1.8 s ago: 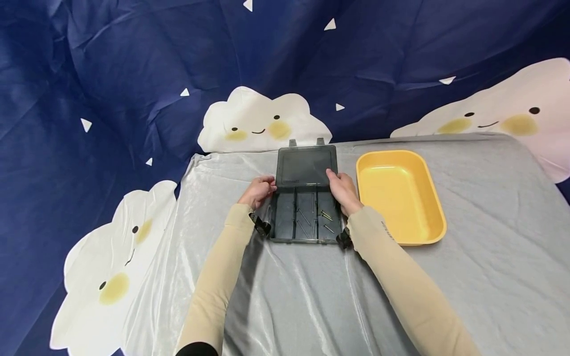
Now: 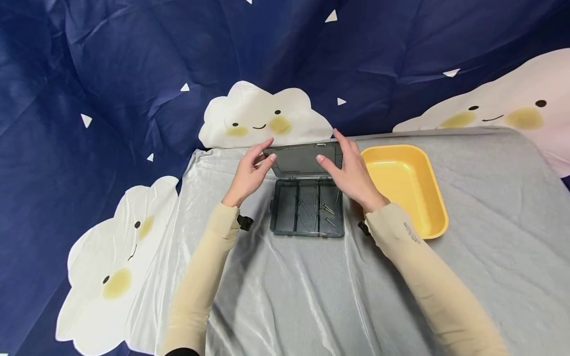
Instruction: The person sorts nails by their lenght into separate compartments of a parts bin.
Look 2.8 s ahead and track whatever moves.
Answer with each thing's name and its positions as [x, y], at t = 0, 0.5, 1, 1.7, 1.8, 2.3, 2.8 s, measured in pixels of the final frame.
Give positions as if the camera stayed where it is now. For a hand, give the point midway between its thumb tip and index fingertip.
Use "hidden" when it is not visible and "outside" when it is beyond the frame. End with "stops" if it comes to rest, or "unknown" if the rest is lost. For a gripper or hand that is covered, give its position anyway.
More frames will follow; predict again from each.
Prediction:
dark translucent parts bin with hinged lid: [306, 190] [306, 202] stops
left hand: [281, 148] [285, 176] [288, 198] [294, 228] [294, 230] [296, 235] [300, 226]
right hand: [332, 143] [322, 174] [322, 200] [327, 228] [327, 230] [328, 234] [327, 227]

